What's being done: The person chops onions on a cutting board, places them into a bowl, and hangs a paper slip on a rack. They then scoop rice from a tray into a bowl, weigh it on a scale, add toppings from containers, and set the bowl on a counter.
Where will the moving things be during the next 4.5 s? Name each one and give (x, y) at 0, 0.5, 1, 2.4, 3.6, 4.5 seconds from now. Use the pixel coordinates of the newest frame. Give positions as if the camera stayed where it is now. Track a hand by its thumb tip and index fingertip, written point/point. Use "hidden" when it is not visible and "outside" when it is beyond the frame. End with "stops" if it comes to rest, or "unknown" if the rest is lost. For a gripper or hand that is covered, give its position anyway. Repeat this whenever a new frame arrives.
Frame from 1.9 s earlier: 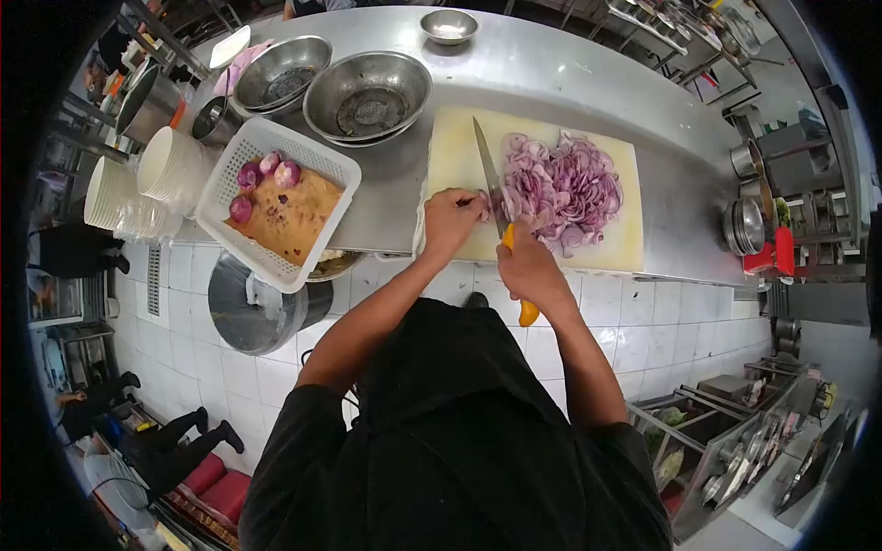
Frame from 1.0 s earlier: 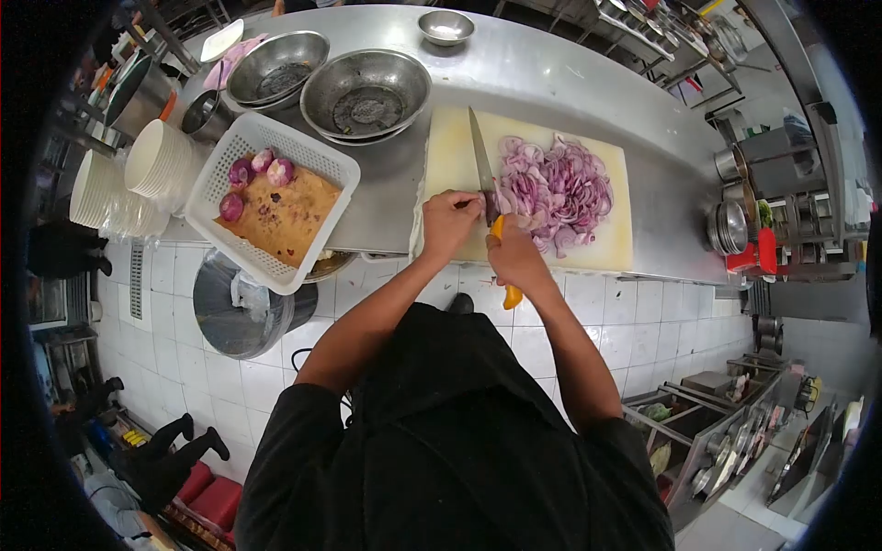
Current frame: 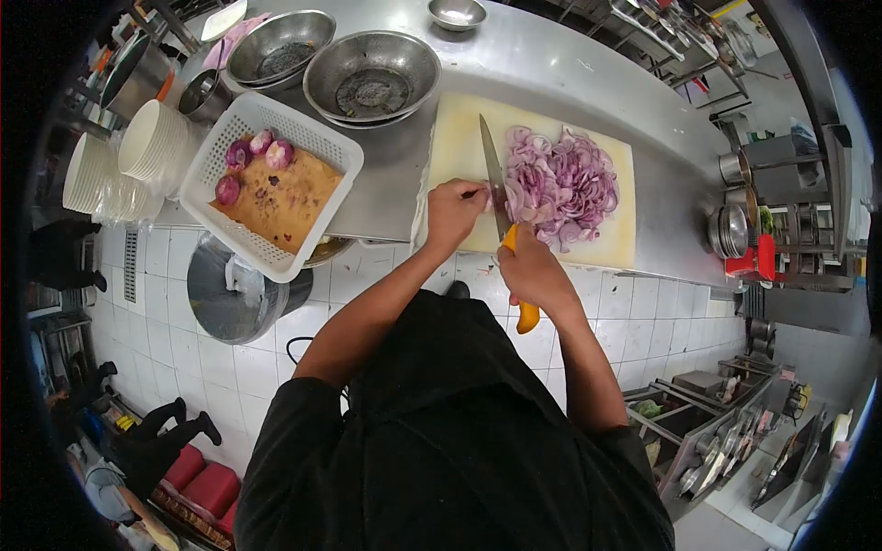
orange-handled knife: (504, 223) (503, 213) (494, 202) (690, 221) (463, 180) (419, 154)
left hand: (482, 192)/(483, 189) (483, 193)/(485, 189) (482, 193)/(483, 188) (586, 176)/(590, 169) (241, 189)/(229, 174) (220, 191)/(214, 175)
right hand: (506, 250)/(517, 246) (504, 235)/(516, 233) (493, 237)/(502, 232) (561, 248)/(576, 232) (459, 231)/(479, 203) (454, 220)/(472, 187)

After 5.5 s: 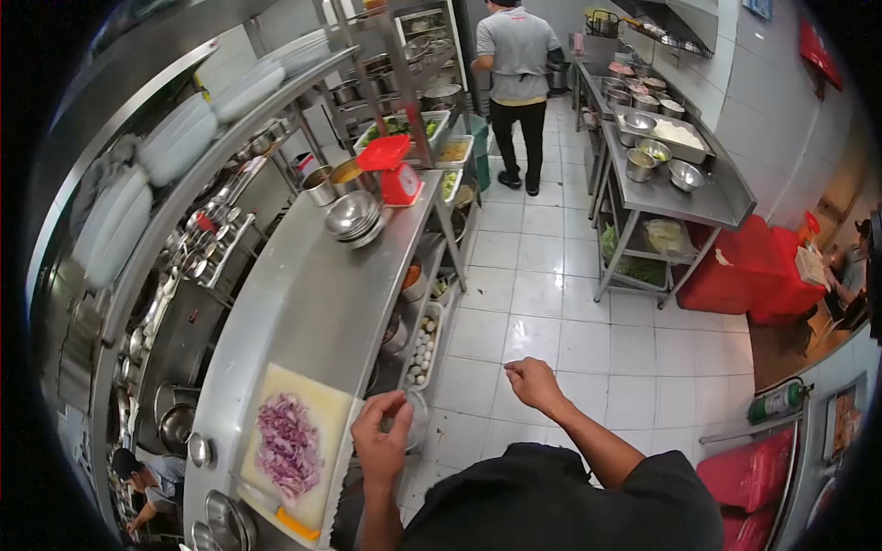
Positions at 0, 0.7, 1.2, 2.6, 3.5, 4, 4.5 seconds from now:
left hand: (406, 409)/(400, 397) (477, 166)/(477, 167) (488, 206)/(483, 206) (489, 120)/(486, 122) (538, 66)/(537, 67) (538, 55)/(537, 57) (567, 30)/(567, 31)
right hand: (509, 372)/(506, 368) (603, 339)/(605, 341) (597, 303)/(599, 307) (559, 87)/(558, 89) (562, 67)/(562, 69) (556, 47)/(555, 48) (577, 48)/(578, 49)

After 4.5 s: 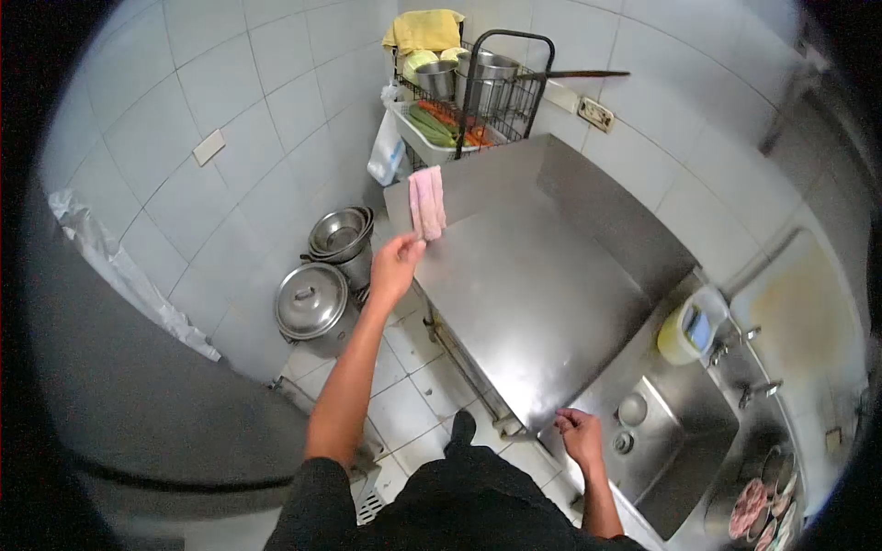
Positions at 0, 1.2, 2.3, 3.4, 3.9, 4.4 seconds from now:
deep steel bowl: (437, 79) (420, 53) (677, 443) hidden hidden hidden
left hand: (420, 248)/(412, 239) (411, 74)/(404, 68) (730, 453)/(761, 422) unknown
right hand: (561, 417)/(559, 412) (477, 270)/(482, 267) (676, 487)/(663, 478) unknown

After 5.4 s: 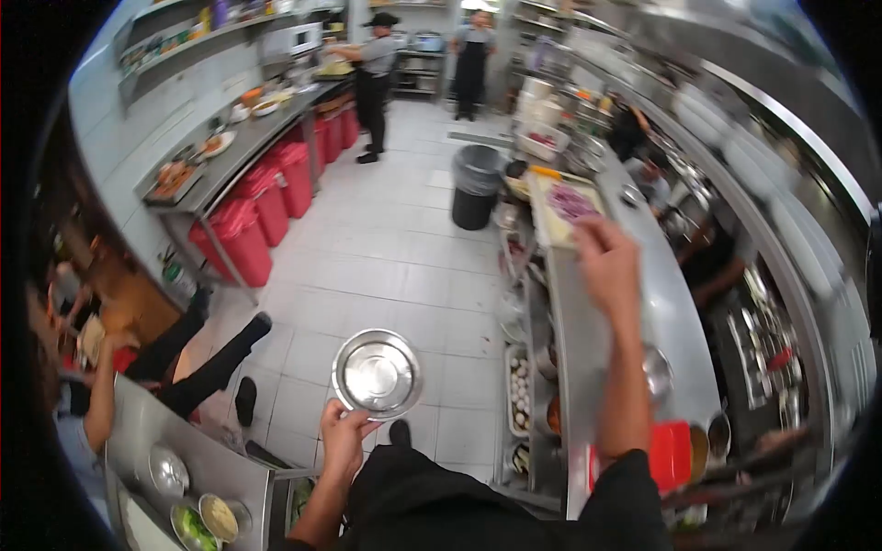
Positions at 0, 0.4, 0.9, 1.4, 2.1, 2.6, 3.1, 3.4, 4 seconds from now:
deep steel bowl: (376, 373) (405, 236) (464, 166) (502, 134) (489, 127) (473, 166) (482, 165) (507, 158) (458, 152)
gray cloth: hidden (678, 90) (649, 58) (620, 31) (492, 110) (484, 188) (492, 186) (500, 133) (726, 102)
left hand: (365, 411)/(355, 407) (388, 262)/(377, 261) (449, 181)/(442, 180) (487, 140)/(482, 137) (484, 135)/(480, 135) (455, 163)/(453, 162) (465, 162)/(464, 156) (484, 156)/(484, 152) (441, 150)/(444, 149)
right hand: (580, 229)/(577, 222) (676, 76)/(686, 71) (718, 85)/(731, 97) outside (496, 107)/(504, 107) (463, 184)/(465, 186) (473, 184)/(476, 186) (499, 132)/(500, 135) (722, 70)/(741, 78)

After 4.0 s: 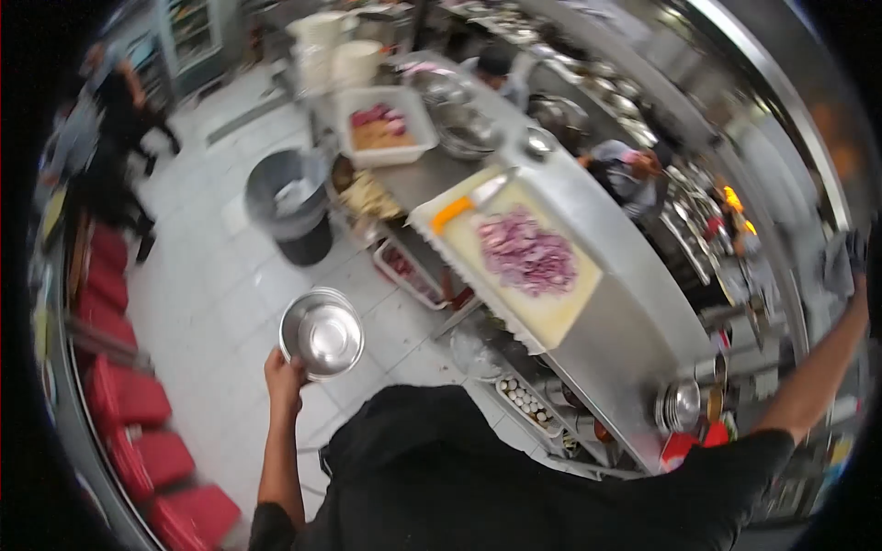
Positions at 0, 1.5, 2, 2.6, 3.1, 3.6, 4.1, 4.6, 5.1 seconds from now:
white plastic basket with onions: (384, 125) (326, 195) (334, 293) (388, 257) stops
deep steel bowl: (322, 332) (196, 305) (200, 327) (245, 332) (264, 302) (349, 323) (476, 336) (497, 330) (494, 323)
handful of sliced red onion: hidden hidden hidden hidden hidden hidden (558, 258) (557, 287) (512, 321)
left hand: (301, 361)/(300, 352) (189, 320)/(184, 320) (194, 335)/(189, 333) (235, 322)/(233, 318) (246, 307)/(239, 305) (314, 334)/(311, 329) (451, 347)/(445, 343) (480, 341)/(473, 338) (484, 339)/(480, 335)
right hand: (866, 257)/(866, 254) (359, 232)/(358, 228) (347, 323)/(346, 322) (391, 268)/(383, 274) (357, 308)/(368, 309) (503, 328)/(528, 329) (546, 266)/(578, 252) (553, 291)/(562, 277) (506, 327)/(514, 317)

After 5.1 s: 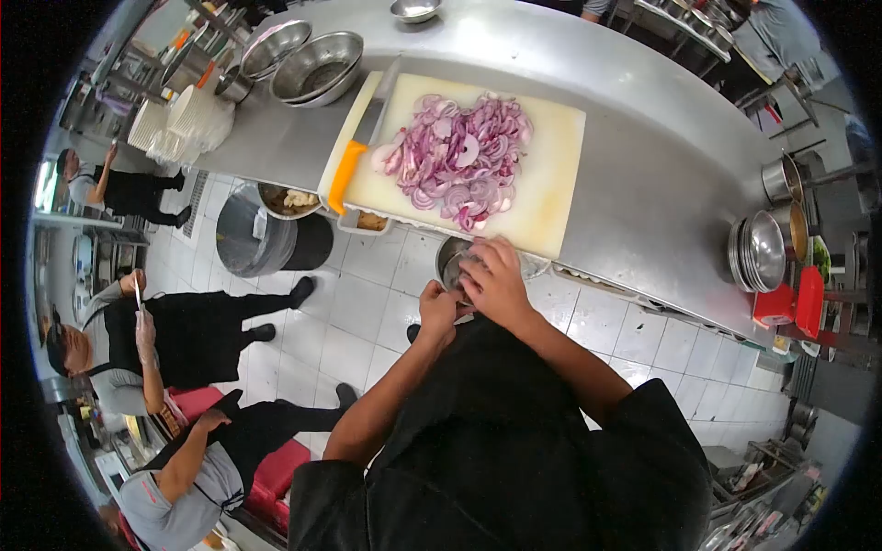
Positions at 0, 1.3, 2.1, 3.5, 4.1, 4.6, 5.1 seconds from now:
deep steel bowl: (462, 267) (686, 300) (663, 239) (727, 251) stops
handful of sliced red onion: (471, 267) (676, 306) (654, 246) (710, 245) stops
white paper slip: hidden outside hidden (648, 35) outside outside outside
left hand: (461, 293)/(454, 289) (637, 353)/(631, 354) (567, 164)/(532, 134) outside unknown
right hand: (469, 277)/(469, 262) (713, 332)/(712, 322) (693, 261)/(699, 253) (646, 78)/(662, 61) unknown

